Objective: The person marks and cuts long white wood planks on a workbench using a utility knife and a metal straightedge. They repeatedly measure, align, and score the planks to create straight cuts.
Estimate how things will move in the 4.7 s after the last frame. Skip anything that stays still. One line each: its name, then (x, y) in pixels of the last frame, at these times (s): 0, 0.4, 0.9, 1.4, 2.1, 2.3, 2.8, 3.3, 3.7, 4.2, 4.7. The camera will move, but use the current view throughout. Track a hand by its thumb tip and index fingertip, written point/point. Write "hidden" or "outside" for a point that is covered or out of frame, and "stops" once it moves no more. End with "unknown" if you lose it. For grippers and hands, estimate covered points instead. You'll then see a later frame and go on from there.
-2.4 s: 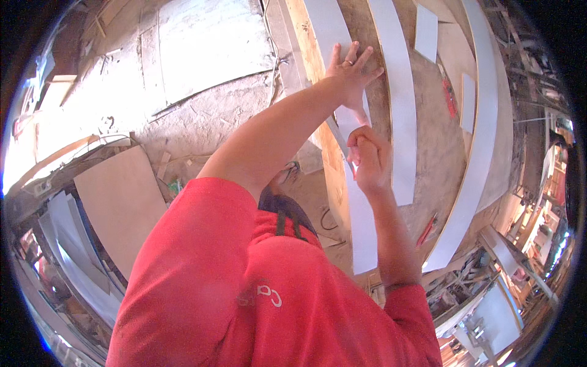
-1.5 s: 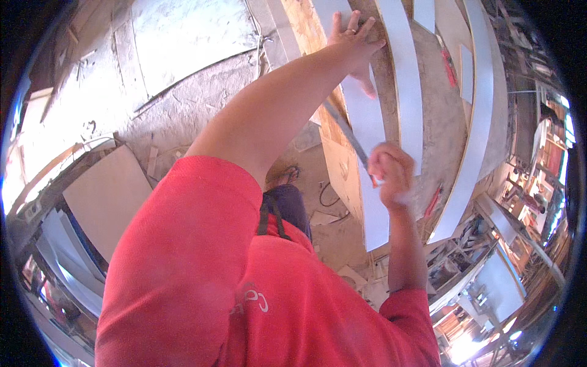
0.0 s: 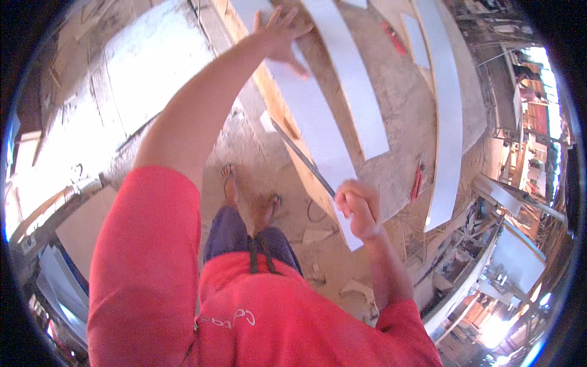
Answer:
long narrow white plank: (257, 17) (257, 17) (257, 17) (257, 17) (257, 17) (257, 17) (257, 17) (257, 17) (257, 17) (264, 54) (276, 64)
metal try square: (305, 161) (317, 181) (335, 199) (325, 203) (324, 210) (332, 208) (327, 222) (339, 242) (338, 248) (338, 254) (343, 274)
left hand: (298, 79)/(310, 24) (312, 99)/(325, 41) (337, 160)/(355, 102) (339, 166)/(358, 107) (338, 166)/(357, 107) (337, 167)/(358, 107) (336, 167)/(355, 107) (332, 164)/(350, 104) (323, 175)/(354, 124) (312, 197)/(348, 170) (346, 227)/(373, 194)
right hand: (348, 193)/(340, 204) (352, 194)/(343, 203) (360, 194)/(349, 202) (355, 206)/(348, 214) (357, 220)/(348, 227) (359, 225)/(352, 231) (363, 240)/(356, 245) (359, 250)/(352, 255) (354, 245)/(351, 249) (350, 230)/(349, 235) (365, 262)/(361, 262)

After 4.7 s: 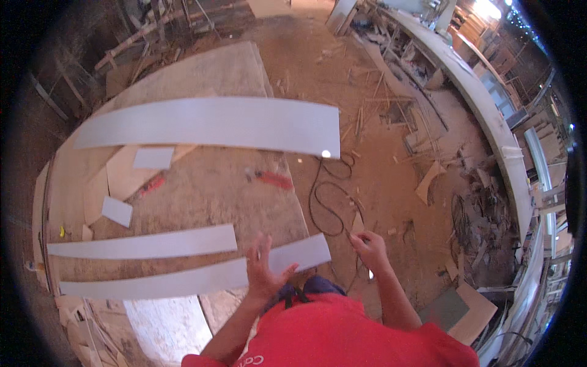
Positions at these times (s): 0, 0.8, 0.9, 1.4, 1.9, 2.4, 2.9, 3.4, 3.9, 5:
long narrow white plank: (174, 284) (152, 289) stops
metal try square: (358, 261) (311, 231) (316, 232) (307, 250) (302, 250) (310, 254) (355, 247) (388, 259) (397, 341) (365, 315)
left hand: (297, 267)/(272, 239) (298, 227)/(302, 229) (293, 223)/(297, 224) (261, 216)/(264, 219) (278, 219)/(283, 219) (280, 216)/(285, 214) (344, 265)/(343, 257) (380, 274)/(378, 269) (275, 218)/(259, 202) (283, 217)/(265, 198)
right hand: (353, 237)/(354, 237) (378, 223)/(365, 226) (384, 223)/(370, 227) (378, 248)/(367, 250) (344, 298)/(345, 293) (350, 302)/(353, 294) (361, 293)/(358, 288) (376, 307)/(373, 302) (373, 342)/(366, 346) (349, 344)/(349, 342)

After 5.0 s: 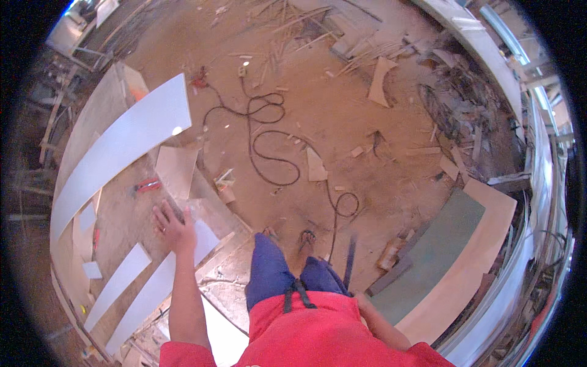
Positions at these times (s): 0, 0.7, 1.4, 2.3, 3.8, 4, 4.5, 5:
metal try square: (350, 261) (357, 241) (364, 218) (283, 209) (185, 212) (187, 210) (190, 207) (197, 210)
left hand: (185, 209)/(161, 201) (196, 204)/(169, 198) (236, 240)/(217, 216) (192, 216)/(168, 204) unknown
right hand: (341, 301)/(344, 297) (356, 270)/(357, 268) (351, 253)/(350, 253) (305, 254)/(307, 243) (247, 248)/(251, 242) stops

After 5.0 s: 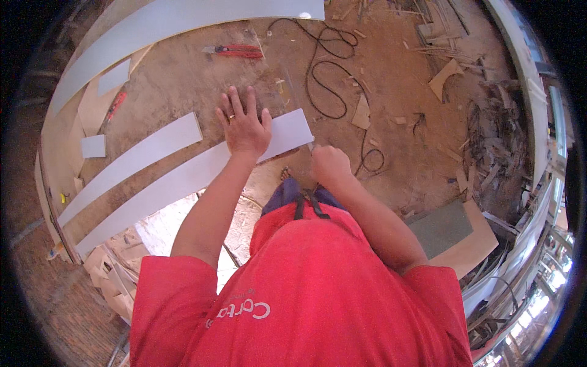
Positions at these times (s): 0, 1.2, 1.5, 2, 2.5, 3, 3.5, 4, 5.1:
long narrow white plank: (168, 186) (168, 186) (168, 186) (168, 186) (168, 186) (168, 186) (168, 186) (168, 186) (115, 217)
metal try square: (295, 99) (293, 88) (295, 85) (321, 101) (284, 49) (181, 98) (208, 82) stops
left hand: (264, 111)/(248, 88) (264, 111)/(249, 89) (264, 112)/(248, 88) (269, 111)/(252, 88) (273, 113)/(257, 97) (246, 246)/(239, 249) (281, 270)/(284, 271) (256, 262)/(257, 259) (86, 248)/(85, 250)
right hand: (319, 161)/(322, 157) (325, 157)/(327, 150) (320, 153)/(323, 150) (326, 159)/(334, 157) (333, 102)/(326, 90) (208, 125)/(179, 109) (182, 231)/(156, 218) (147, 220)/(122, 203) (144, 212)/(127, 191)

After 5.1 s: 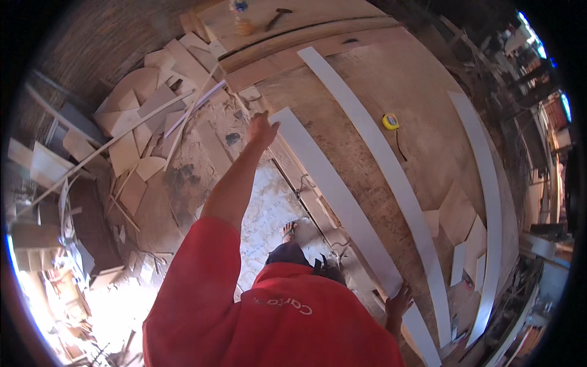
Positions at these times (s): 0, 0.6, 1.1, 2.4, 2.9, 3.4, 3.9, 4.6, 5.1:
long narrow white plank: (365, 239) (358, 240) (367, 258) (429, 309) outside outside (384, 349) (389, 291) (390, 294)
left hand: (277, 123)/(265, 111) (277, 119)/(265, 104) (267, 209)/(252, 197) (272, 229)/(269, 217) (283, 233)/(285, 220) (310, 268)/(330, 245) (314, 241)/(322, 216) (328, 199)/(346, 171) (318, 199)/(347, 185)
right hand: (388, 299)/(408, 281) (384, 303)/(405, 284) (380, 301)/(399, 284) (386, 332)/(413, 340) outside outside (404, 360)/(394, 363) (391, 307)/(386, 312) (392, 310)/(391, 313)

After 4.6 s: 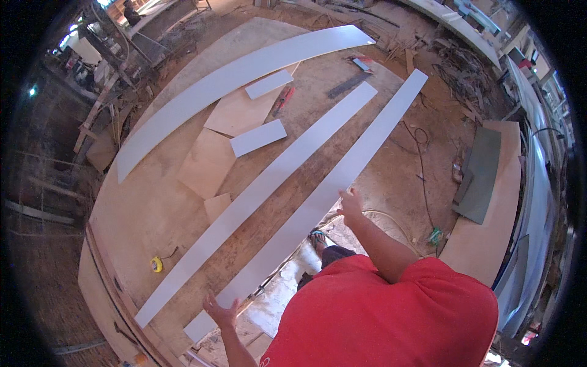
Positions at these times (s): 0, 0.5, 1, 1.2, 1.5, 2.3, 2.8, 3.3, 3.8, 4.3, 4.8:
long narrow white plank: (316, 206) (320, 200) (312, 208) (306, 213) (308, 210) (244, 295) stops
metal try square: (348, 84) (348, 84) (348, 84) (348, 84) (348, 84) (348, 84) (345, 78) (256, 151) (156, 298) outside (181, 366)
left hand: (239, 301)/(211, 291) (243, 307)/(222, 288) (231, 317)/(210, 301) (227, 316)/(206, 300) (227, 316)/(206, 300) (273, 298)/(270, 321) (306, 306)/(297, 323) (273, 323)/(258, 328) (230, 311)/(202, 307) (226, 320)/(201, 304) (210, 317)/(201, 311)
right hand: (337, 191)/(347, 188) (340, 189)/(346, 185) (321, 213)/(325, 212) (314, 216)/(319, 213) (321, 217)/(326, 215) (339, 70)/(340, 67) (308, 55)/(309, 51) (263, 81)/(264, 72) (143, 200)/(144, 207) (138, 346)/(148, 345) (172, 365)/(179, 358)

